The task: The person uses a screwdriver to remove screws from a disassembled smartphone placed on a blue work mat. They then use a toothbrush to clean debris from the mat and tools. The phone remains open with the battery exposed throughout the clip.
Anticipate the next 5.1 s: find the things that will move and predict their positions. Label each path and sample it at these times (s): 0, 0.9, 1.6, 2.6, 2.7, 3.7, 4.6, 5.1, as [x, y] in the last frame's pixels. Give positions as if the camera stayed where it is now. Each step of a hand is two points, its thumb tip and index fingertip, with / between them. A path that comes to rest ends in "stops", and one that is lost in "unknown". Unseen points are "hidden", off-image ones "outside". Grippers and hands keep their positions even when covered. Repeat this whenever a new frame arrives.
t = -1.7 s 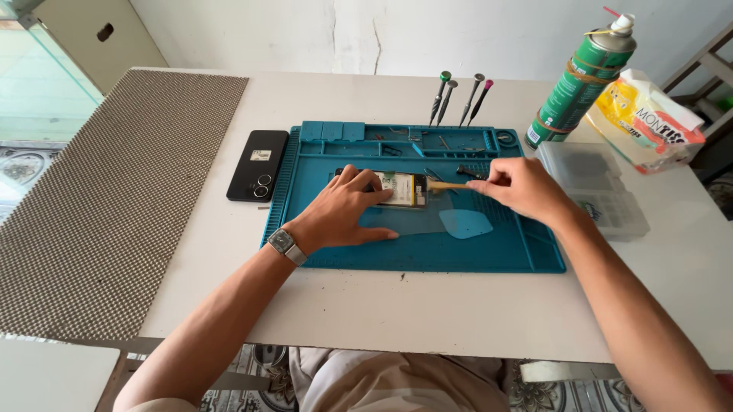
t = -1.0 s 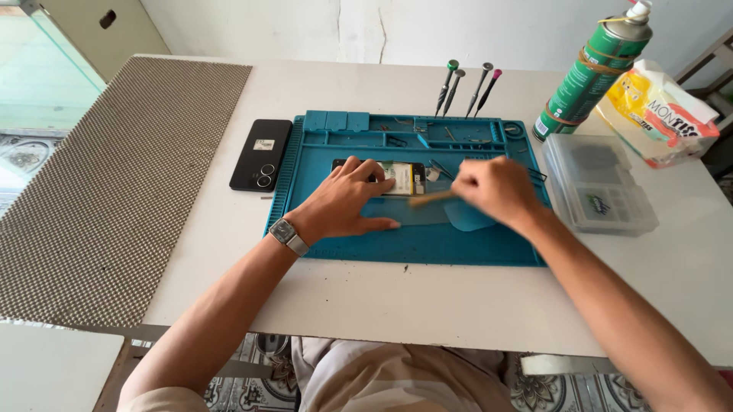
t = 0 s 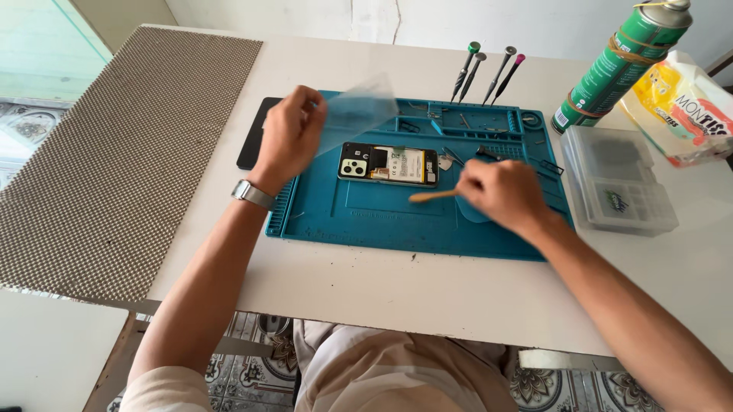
wooden toothbrush: [449, 193] [466, 183] [454, 151] [355, 133] [344, 130] [427, 146] [513, 146] [459, 146]
opened smartphone with exposed battery: [387, 165] [384, 166] [266, 128] stops
clear plastic sheet: [353, 113] [388, 164] [268, 123] stops
silver tweezers: [454, 158] [454, 158] [454, 158] [454, 158] [454, 158] hidden [421, 143] [461, 125]
black tweezers: [490, 156] [490, 156] [490, 156] [490, 156] [490, 156] hidden [533, 153] [450, 168]
left hand: [323, 108]/[321, 107] [399, 187]/[380, 142] [289, 116]/[245, 125] [299, 125]/[245, 106] [298, 126]/[247, 105] [302, 117]/[248, 100] [410, 147]/[400, 144] [436, 139]/[449, 163]
right hand: [462, 178]/[469, 187] [480, 158]/[503, 173] [462, 166]/[460, 148] [365, 136]/[350, 129] [349, 138]/[334, 129] [433, 163]/[439, 156] [517, 164]/[530, 152] [449, 184]/[446, 181]

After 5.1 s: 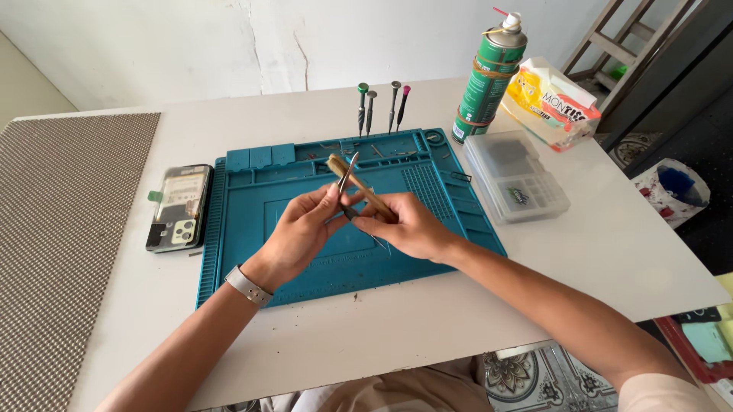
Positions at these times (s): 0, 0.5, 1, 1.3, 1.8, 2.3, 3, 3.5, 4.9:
wooden toothbrush: [362, 188] [420, 163] [464, 177] [468, 189] [454, 194] [448, 205] [449, 161] [459, 168] [448, 197]
light blue plastic pry card: [406, 229] [406, 229] [406, 229] [406, 229] [406, 229] [381, 210] [351, 183] stops
silver tweezers: [346, 176] [286, 161] [295, 202] [298, 196] [303, 203] [303, 203] hidden hidden hidden
black tweezers: [352, 214] [249, 160] [267, 185] [265, 179] [371, 212] [346, 182] [355, 144] [334, 214] [334, 214]
left hand: [335, 190]/[353, 208] [280, 170]/[278, 181] [291, 207]/[282, 205] [295, 202]/[280, 201] [397, 251]/[382, 220] [378, 225]/[357, 205] [396, 175]/[377, 173] [573, 383]/[538, 333] [333, 231]/[333, 219]
right hand: [362, 225]/[359, 222] [431, 163]/[433, 170] [478, 181]/[468, 176] [474, 187]/[466, 185] [457, 192]/[478, 192] [453, 198]/[479, 205] [456, 154]/[472, 164] [468, 159]/[485, 161] [458, 181]/[475, 181]

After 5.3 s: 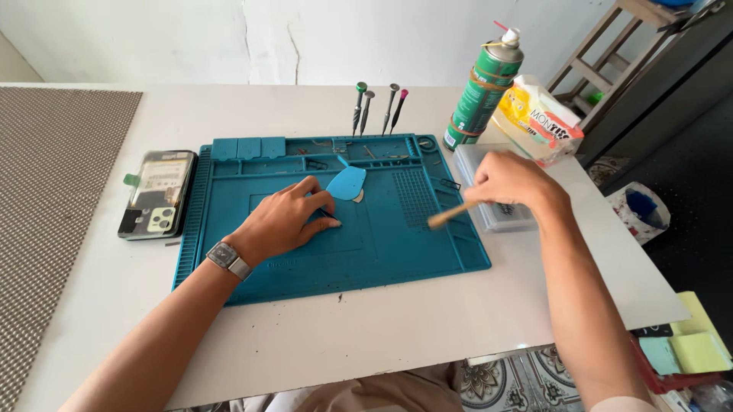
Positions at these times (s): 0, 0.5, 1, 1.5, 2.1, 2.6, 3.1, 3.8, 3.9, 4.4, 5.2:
wooden toothbrush: [463, 207] [466, 175] [459, 193] [457, 193] [424, 173] [418, 171] [420, 191] [447, 233] [442, 219] [457, 211] [418, 199]
right hand: [472, 194]/[491, 195] [475, 168]/[489, 175] [463, 194]/[451, 190] [462, 196]/[439, 191] [436, 186]/[418, 174] [427, 187]/[413, 174] [431, 206]/[415, 195] [462, 234]/[448, 227] [453, 217]/[453, 219] [472, 207]/[462, 205] [416, 226]/[408, 196]

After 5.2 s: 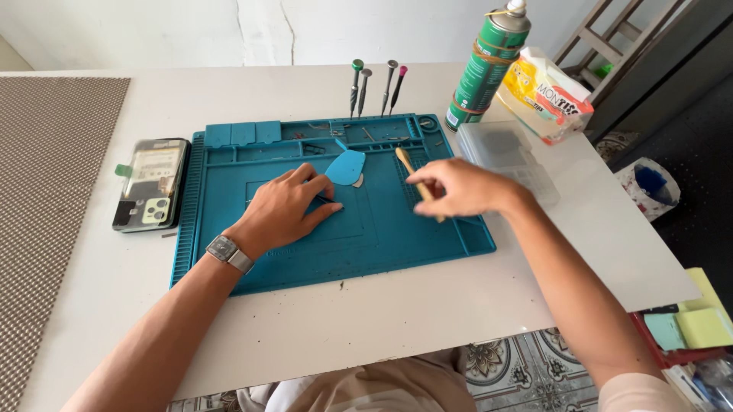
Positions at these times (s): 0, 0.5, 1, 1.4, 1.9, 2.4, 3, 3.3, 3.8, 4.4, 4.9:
wooden toothbrush: [419, 184] [405, 183] [444, 185] [438, 191] [435, 178] [433, 168] [440, 171] [451, 201] [445, 189] [442, 183] [482, 255]
right hand: [417, 212]/[409, 181] [396, 188]/[391, 170] [451, 190]/[429, 178] [437, 204]/[428, 188] [441, 188]/[426, 172] [437, 177]/[423, 160] [440, 182]/[427, 166] [454, 210]/[443, 190] [443, 197]/[434, 182] [441, 193]/[430, 176] [484, 262]/[469, 242]

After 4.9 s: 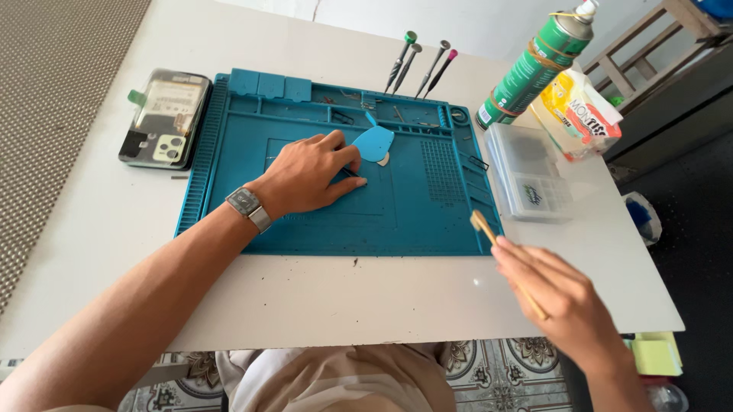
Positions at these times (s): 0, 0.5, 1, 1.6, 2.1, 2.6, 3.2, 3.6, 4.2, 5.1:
wooden toothbrush: [507, 263] [459, 226] [475, 207] [489, 215] [486, 185] [471, 182] [499, 246] [505, 243] [490, 236] [484, 203]
right hand: [507, 270]/[498, 247] [458, 239]/[452, 218] [475, 216]/[469, 194] [488, 229]/[479, 204] [487, 199]/[475, 173] [468, 195]/[458, 170] [496, 250]/[488, 223] [502, 259]/[493, 234] [493, 250]/[482, 225] [490, 208]/[472, 196]

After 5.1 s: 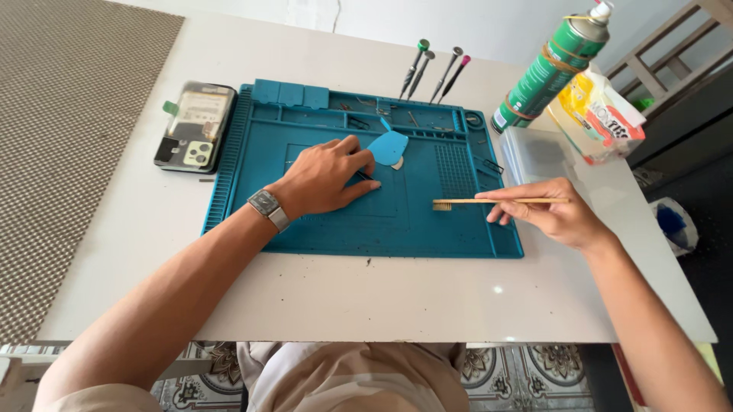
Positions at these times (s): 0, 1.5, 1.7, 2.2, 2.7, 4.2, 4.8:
wooden toothbrush: [499, 201] [458, 205] [462, 192] [435, 172] [434, 201] [363, 149] [316, 131]
light blue plastic pry card: [387, 148] [394, 144] [396, 139] [384, 143] [366, 125] [267, 60] [238, 64]
black tweezers: [364, 175] [379, 160] [384, 159] hidden hidden [236, 21] [204, 25]
left hand: [376, 186]/[364, 172] [383, 161]/[359, 153] [387, 158]/[367, 145] [380, 164]/[352, 153] [359, 129]/[341, 134] [257, 32]/[235, 49] [233, 32]/[204, 58]
right hand: [505, 206]/[487, 194] [471, 214]/[466, 211] [472, 197]/[457, 187] [444, 177]/[427, 164] [443, 209]/[427, 194] [372, 159]/[369, 157] [320, 134]/[336, 147]

